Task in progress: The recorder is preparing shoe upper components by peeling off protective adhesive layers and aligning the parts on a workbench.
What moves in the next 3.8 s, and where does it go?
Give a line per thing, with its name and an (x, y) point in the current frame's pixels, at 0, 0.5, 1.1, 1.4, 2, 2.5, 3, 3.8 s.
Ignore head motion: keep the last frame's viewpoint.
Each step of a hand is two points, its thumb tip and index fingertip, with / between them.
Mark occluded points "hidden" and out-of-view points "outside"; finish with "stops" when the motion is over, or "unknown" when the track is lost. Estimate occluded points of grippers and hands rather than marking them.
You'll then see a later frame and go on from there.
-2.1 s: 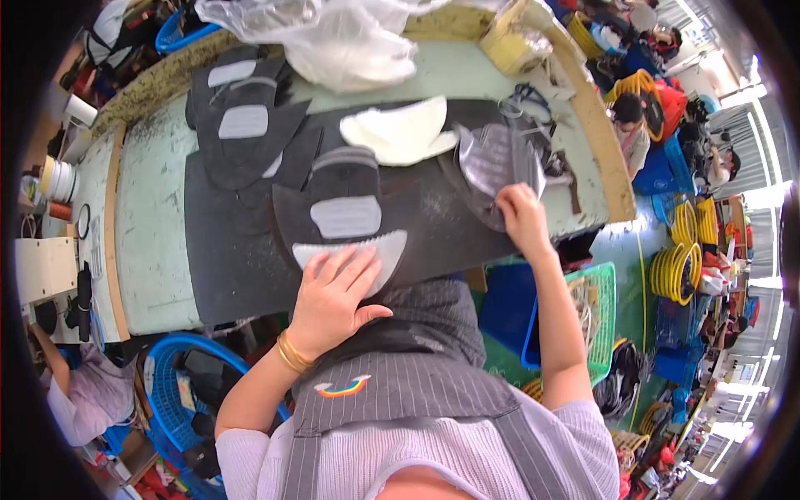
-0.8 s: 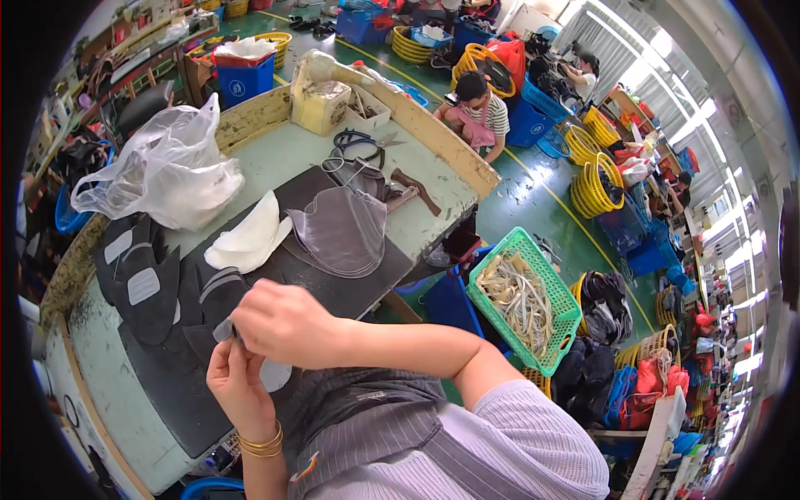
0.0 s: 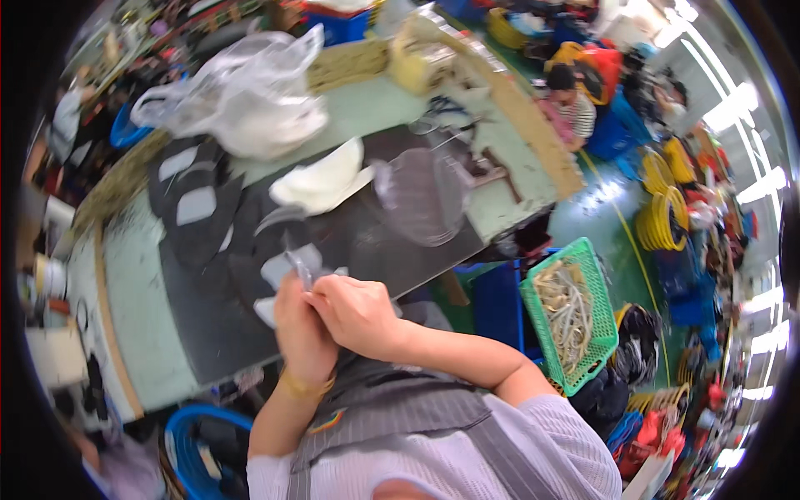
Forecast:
dark brown fabric lining: (302, 266) (311, 253) (317, 318) (275, 277) (290, 275) (288, 272) (289, 280) (310, 343)
clear backing film: (328, 275) (447, 334) hidden hidden hidden hidden hidden hidden
left hand: (301, 274)/(314, 275) (341, 284)/(342, 274) (277, 320)/(307, 295) (248, 278)/(244, 273) (263, 283)/(253, 280) (327, 322)/(307, 291) (289, 324)/(280, 298) (169, 186)/(161, 182)
right hand: (323, 290)/(329, 286) (468, 309)/(463, 304) (366, 272)/(328, 283) (335, 250)/(328, 248) (339, 259)/(334, 249) (341, 247)/(346, 247) (342, 236)/(340, 221) (330, 201)/(330, 195)

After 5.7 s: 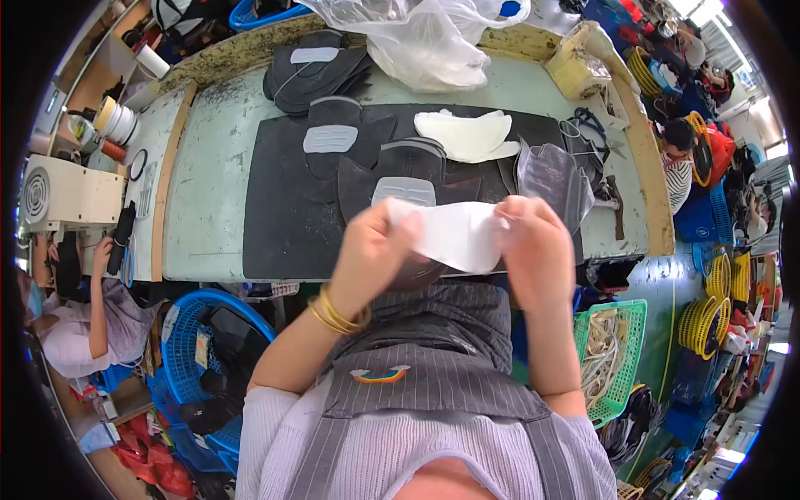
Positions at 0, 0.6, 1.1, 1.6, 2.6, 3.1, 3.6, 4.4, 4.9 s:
white crescent toe stiffener: (450, 234) (429, 237) (413, 243) (382, 232) stops
dark brown fabric lining: (554, 181) (554, 181) (554, 181) (565, 189) (450, 198) (400, 202) (456, 200) (470, 240) (437, 247)
clear backing film: hidden hidden hidden hidden hidden (461, 217) (448, 238) (478, 271) (456, 308)
left hand: (421, 219)/(423, 225) (392, 244)/(390, 219) (377, 225)/(370, 206) (472, 257)/(470, 241) (462, 226)/(469, 220) (460, 236)/(444, 249) (435, 222)/(449, 230) (462, 230)/(461, 222) (416, 184)/(417, 184)
right hand: (523, 212)/(520, 210) (471, 215)/(477, 216) (449, 236)/(463, 213) (548, 211)/(548, 212) (490, 225)/(490, 212) (484, 223)/(482, 221) (454, 252)/(462, 251) (482, 279)/(493, 251) (461, 313)/(470, 299)

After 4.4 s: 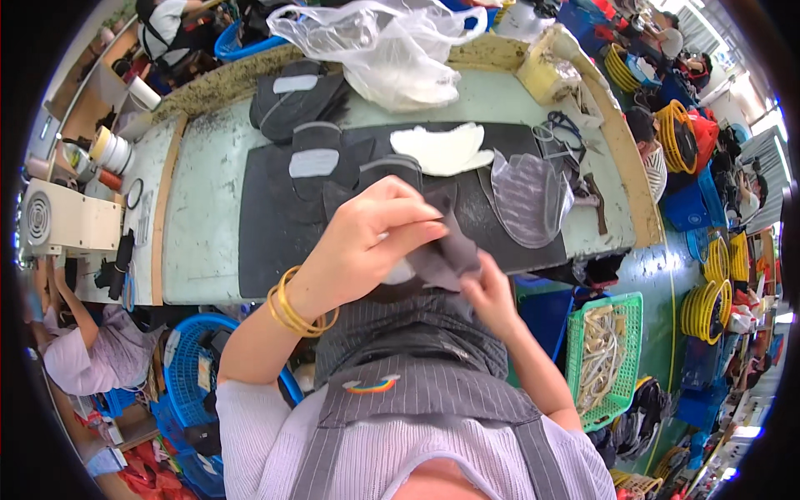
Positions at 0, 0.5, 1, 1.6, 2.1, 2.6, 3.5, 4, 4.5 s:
dark brown fabric lining: (444, 244) (414, 253) (424, 220) (432, 270) (394, 209) (393, 214) (398, 217) (386, 239) (386, 226)
clear backing film: (460, 275) (439, 311) (507, 361) hidden hidden hidden hidden hidden hidden
left hand: (430, 233)/(430, 226) (390, 195)/(392, 196) (431, 211)/(441, 199) (391, 243)/(400, 234) (347, 193)/(342, 190) (350, 210)/(339, 202) (355, 256)/(371, 234) (344, 197)/(364, 203) (324, 129)/(310, 113)
right hand: (465, 282)/(473, 254) (445, 316)/(452, 302) (507, 335)/(505, 315) (482, 248)/(439, 241) (435, 199)/(430, 196) (433, 210)/(429, 198) (460, 211)/(469, 205) (391, 224)/(375, 202) (406, 249)/(401, 234)

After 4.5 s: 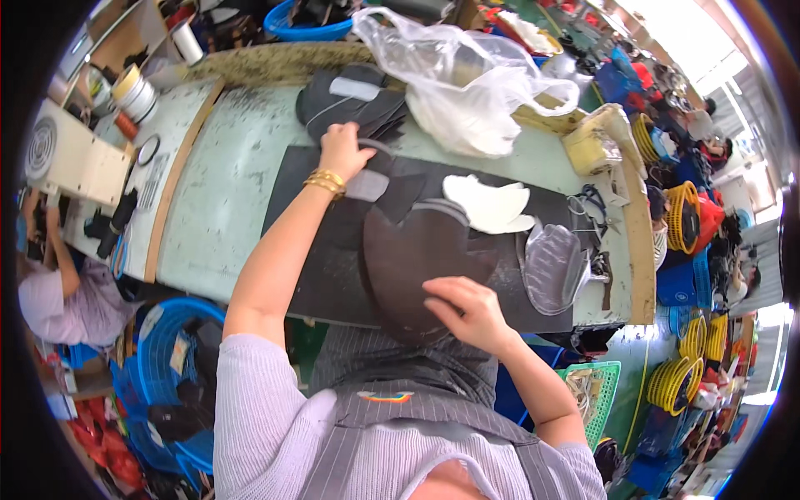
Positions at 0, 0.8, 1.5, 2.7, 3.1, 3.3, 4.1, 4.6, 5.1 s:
black shoe upper with grey patch: (362, 195) (334, 193) (377, 236) (440, 286) stops
white crescent toe stiffener: hidden hidden hidden (482, 208) (495, 207) (482, 212) (488, 215) (415, 208) (352, 186)
white crescent toe stiffener: hidden hidden hidden hidden hidden hidden hidden (508, 194) (405, 175)
left hand: (371, 149)/(360, 128) (311, 157)/(303, 153) (359, 143)/(357, 131) (470, 205)/(479, 206) (467, 232)/(479, 229) (471, 246)/(477, 231) (475, 238)/(479, 231) (365, 212)/(371, 212) (322, 197)/(328, 194)
right hand: (441, 299)/(439, 284) (461, 176)/(471, 179) (451, 195)/(465, 190) (523, 230)/(535, 215) (475, 248)/(489, 230) (483, 255)/(490, 234) (482, 244)/(486, 238) (544, 195)/(548, 192) (412, 209)/(430, 151)

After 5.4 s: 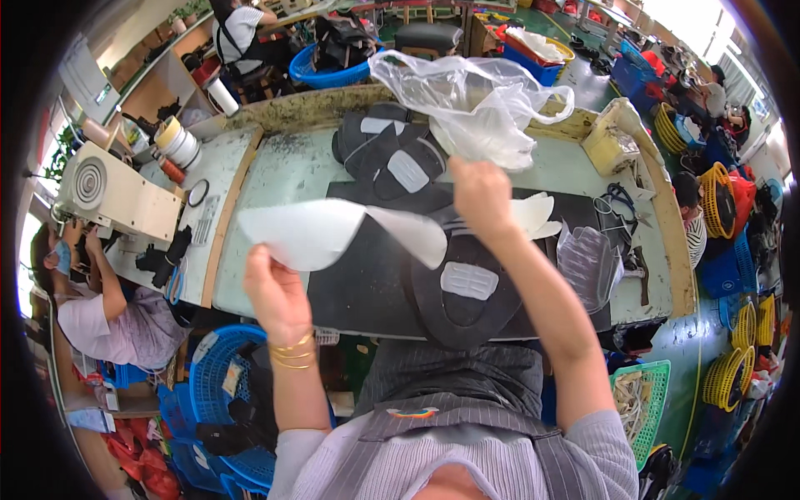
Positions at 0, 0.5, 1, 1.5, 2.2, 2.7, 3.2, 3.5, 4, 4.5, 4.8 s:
black shoe upper with grey patch: (466, 292) (466, 292) (466, 292) (466, 292) (466, 290) (448, 260) stops
white crescent toe stiffener: (306, 231) (395, 245) (418, 220) (502, 237) (547, 327) (468, 257) (479, 353) (475, 349) (466, 276) (456, 291) (434, 288)
white crescent toe stiffener: (412, 234) (526, 200) (544, 211) stops
left hand: (274, 244)/(281, 242) (312, 250)/(321, 250) (383, 240)/(389, 228) (467, 271)/(471, 254) (467, 337)/(470, 300) (434, 265)/(431, 258) (448, 348)/(445, 344) (441, 348)/(443, 341) (433, 283)/(428, 282) (430, 289)/(419, 279) (474, 346)/(475, 302)
right hand: (447, 188)/(446, 179) (525, 214)/(508, 187) (509, 237)/(511, 221) (492, 264)/(494, 253) (550, 321)/(557, 305) (498, 256)/(502, 242) (464, 283)/(464, 275) (468, 291)/(470, 291) (499, 289)/(508, 256) (483, 298)/(491, 253) (561, 285)/(572, 272)

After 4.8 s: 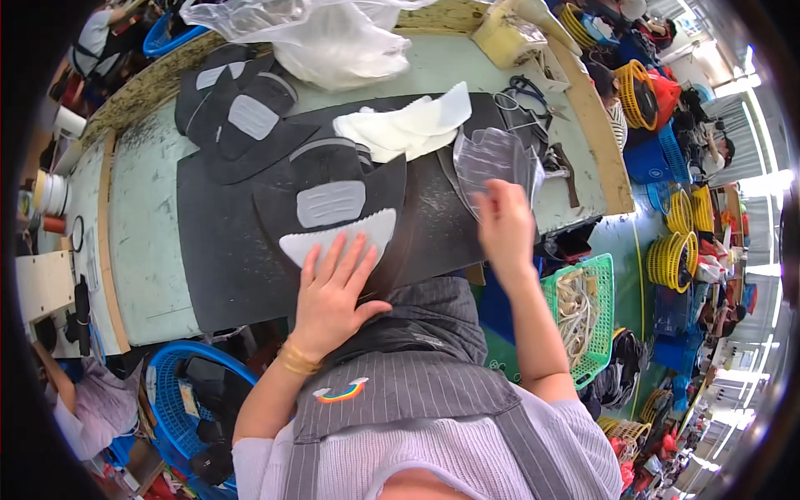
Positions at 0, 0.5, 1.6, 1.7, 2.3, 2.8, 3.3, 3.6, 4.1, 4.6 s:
dark brown fabric lining: (498, 169) (426, 205) (314, 226) (334, 244) (377, 265) (453, 252) (383, 289) (333, 227) (334, 209) (336, 207)
clear backing film: hidden hidden (407, 220) (407, 220) (402, 291) hidden hidden hidden hidden hidden
left hand: (385, 303)/(370, 253) (431, 230)/(434, 215) (373, 237)/(375, 246) (369, 240)/(368, 250) (364, 238)/(377, 237) (455, 299)/(449, 284) (340, 279)/(370, 269) (293, 215)/(295, 205) (293, 216)/(281, 207) (332, 250)/(325, 219)
right hand: (473, 207)/(484, 189) (446, 221)/(454, 217) (411, 224)/(410, 219) (413, 220)/(410, 214) (422, 269)/(419, 267) (507, 313)/(479, 307) (442, 266)/(386, 255) (396, 204)/(385, 194) (385, 195)/(381, 189) (386, 199)/(384, 190)

